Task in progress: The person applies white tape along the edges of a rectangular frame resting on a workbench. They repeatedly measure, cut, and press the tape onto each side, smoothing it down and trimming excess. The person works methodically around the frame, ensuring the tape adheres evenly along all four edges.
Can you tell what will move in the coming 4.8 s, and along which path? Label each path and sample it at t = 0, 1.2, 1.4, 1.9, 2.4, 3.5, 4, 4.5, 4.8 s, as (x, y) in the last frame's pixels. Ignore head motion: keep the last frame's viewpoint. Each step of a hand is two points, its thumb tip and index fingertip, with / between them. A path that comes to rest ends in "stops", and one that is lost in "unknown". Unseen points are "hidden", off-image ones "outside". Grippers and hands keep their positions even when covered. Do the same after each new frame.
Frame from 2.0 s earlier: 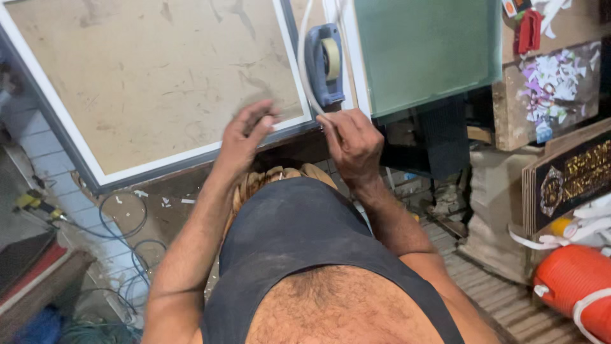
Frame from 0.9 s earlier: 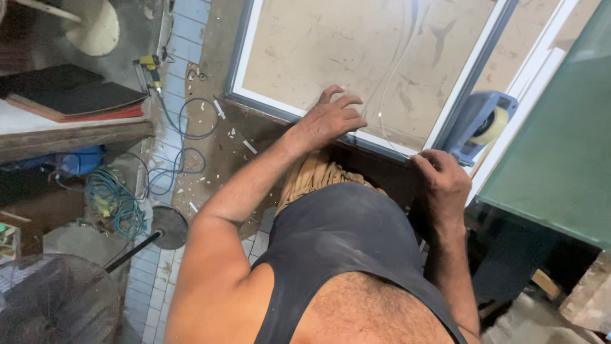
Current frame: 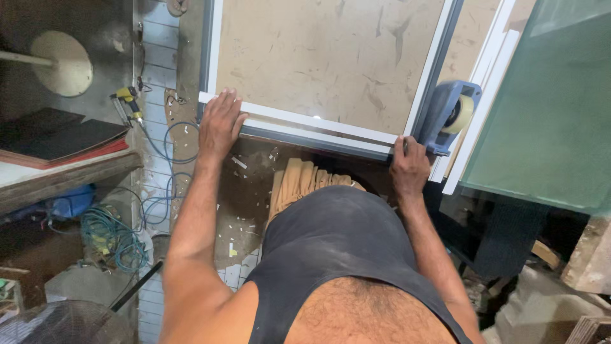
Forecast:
long white strip: (301, 119) (306, 138) stops
long white strip: hidden (481, 134) (481, 134) (502, 122) (371, 22) outside outside outside outside
thin metal blade: hidden hidden hidden (464, 201) hidden hidden hidden hidden (466, 179)
left hand: (244, 115)/(239, 98) (217, 139)/(207, 127) (218, 138)/(202, 121) (255, 139)/(209, 93) (387, 107)/(397, 97) outside outside outside (204, 74)/(188, 52)
right hand: (400, 148)/(401, 136) (427, 170)/(437, 165) (453, 176)/(466, 178) (483, 181)/(484, 185) (424, 123)/(430, 119) (443, 14)/outside (441, 18)/outside (461, 39)/(489, 20) (486, 160)/(496, 163)

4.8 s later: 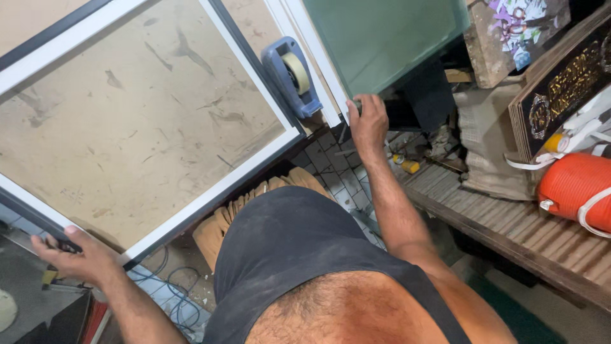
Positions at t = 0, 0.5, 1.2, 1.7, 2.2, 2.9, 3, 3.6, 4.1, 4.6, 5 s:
short white strip: (320, 57) (334, 67) (355, 69) (268, 89) (268, 82) (276, 92) (274, 93) stops
thin metal blade: (346, 127) (358, 139) (376, 157) hidden hidden hidden hidden hidden hidden hidden hidden
left hand: (71, 239)/(34, 241) (108, 248)/(76, 256) (203, 171)/(189, 163) (279, 106)/(250, 82) (277, 110)/(266, 86) (277, 112)/(270, 89) (277, 112)/(271, 89) (278, 114)/(271, 93) (283, 129)/(271, 97) (283, 142)/(270, 96) (284, 143)/(268, 97)
right hand: (347, 100)/(355, 97) (354, 123)/(362, 122) (367, 131)/(365, 125) (303, 135)/(302, 126) (297, 139)/(297, 130) (305, 152)/(304, 138) (305, 152)/(305, 137) (327, 113)/(328, 104) (331, 112)/(328, 118) (329, 119)/(331, 117) (309, 141)/(307, 134)

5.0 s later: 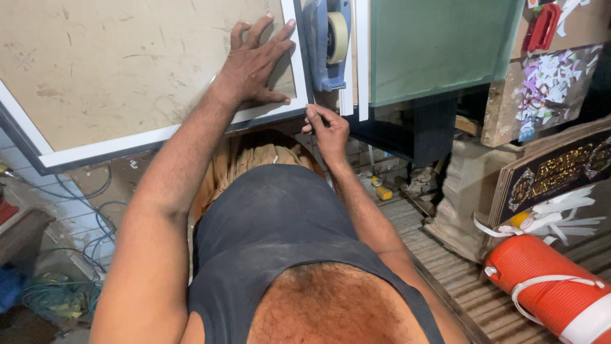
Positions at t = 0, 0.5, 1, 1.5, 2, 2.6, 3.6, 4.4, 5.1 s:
left hand: (283, 105)/(287, 44) (282, 104)/(287, 43) (280, 104)/(285, 43) (278, 107)/(283, 40) (279, 106)/(286, 43) (284, 102)/(288, 39) (312, 23)/(311, 10) outside outside
right hand: (309, 113)/(310, 105) (301, 103)/(312, 107) (293, 105)/(311, 108) (293, 114)/(314, 113) (339, 72)/(337, 76) (337, 87)/(334, 91) (307, 35)/(318, 14) outside outside

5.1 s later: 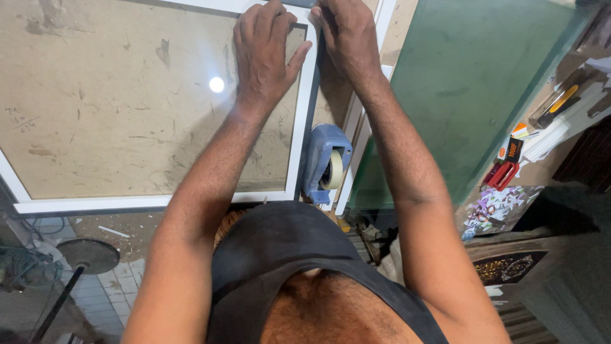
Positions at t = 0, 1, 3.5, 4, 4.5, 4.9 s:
thin metal blade: hidden hidden hidden (319, 255) (325, 242) (314, 251)
right hand: (314, 11)/(322, 3) (320, 14)/(324, 3) (325, 216)/(325, 213) (329, 247)/(342, 245) (336, 233)/(354, 237) (330, 231)/(349, 234)

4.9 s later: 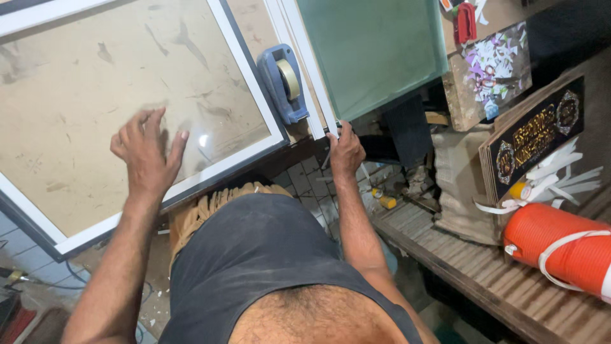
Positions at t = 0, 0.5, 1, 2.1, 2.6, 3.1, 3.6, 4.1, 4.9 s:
short white strip: (313, 67) (321, 57) (228, 104) outside outside outside (3, 161) outside outside
thin metal blade: (327, 159) (293, 177) (239, 205) hidden hidden hidden hidden hidden hidden
left hand: (184, 134)/(160, 109) (177, 204)/(151, 186) (113, 226)/(89, 214) (25, 208)/(2, 186) (35, 211)/(8, 187) (44, 221)/(9, 186) stops
right hand: (329, 133)/(343, 121) (350, 127)/(359, 114) (237, 195)/(253, 169) (34, 222)/(34, 192) (61, 236)/(31, 224) (68, 236)/(40, 222) (49, 236)/(42, 228) (58, 228)/(72, 208) (47, 225)/(46, 220)

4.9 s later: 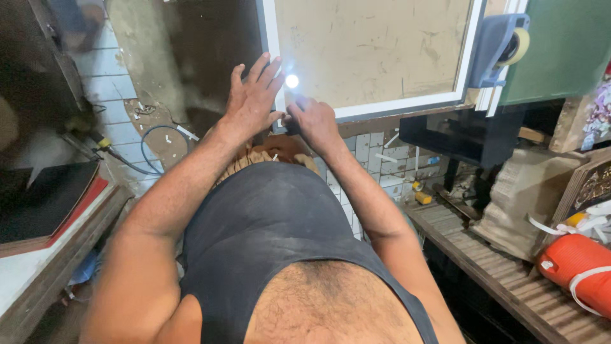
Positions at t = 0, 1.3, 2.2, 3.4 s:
left hand: (279, 117)/(281, 74) (301, 152)/(279, 111) (298, 150)/(275, 124) (478, 121)/(478, 97)
right hand: (288, 120)/(294, 115) (517, 103)/(533, 98) (515, 90)/(505, 92) (479, 127)/(486, 111)

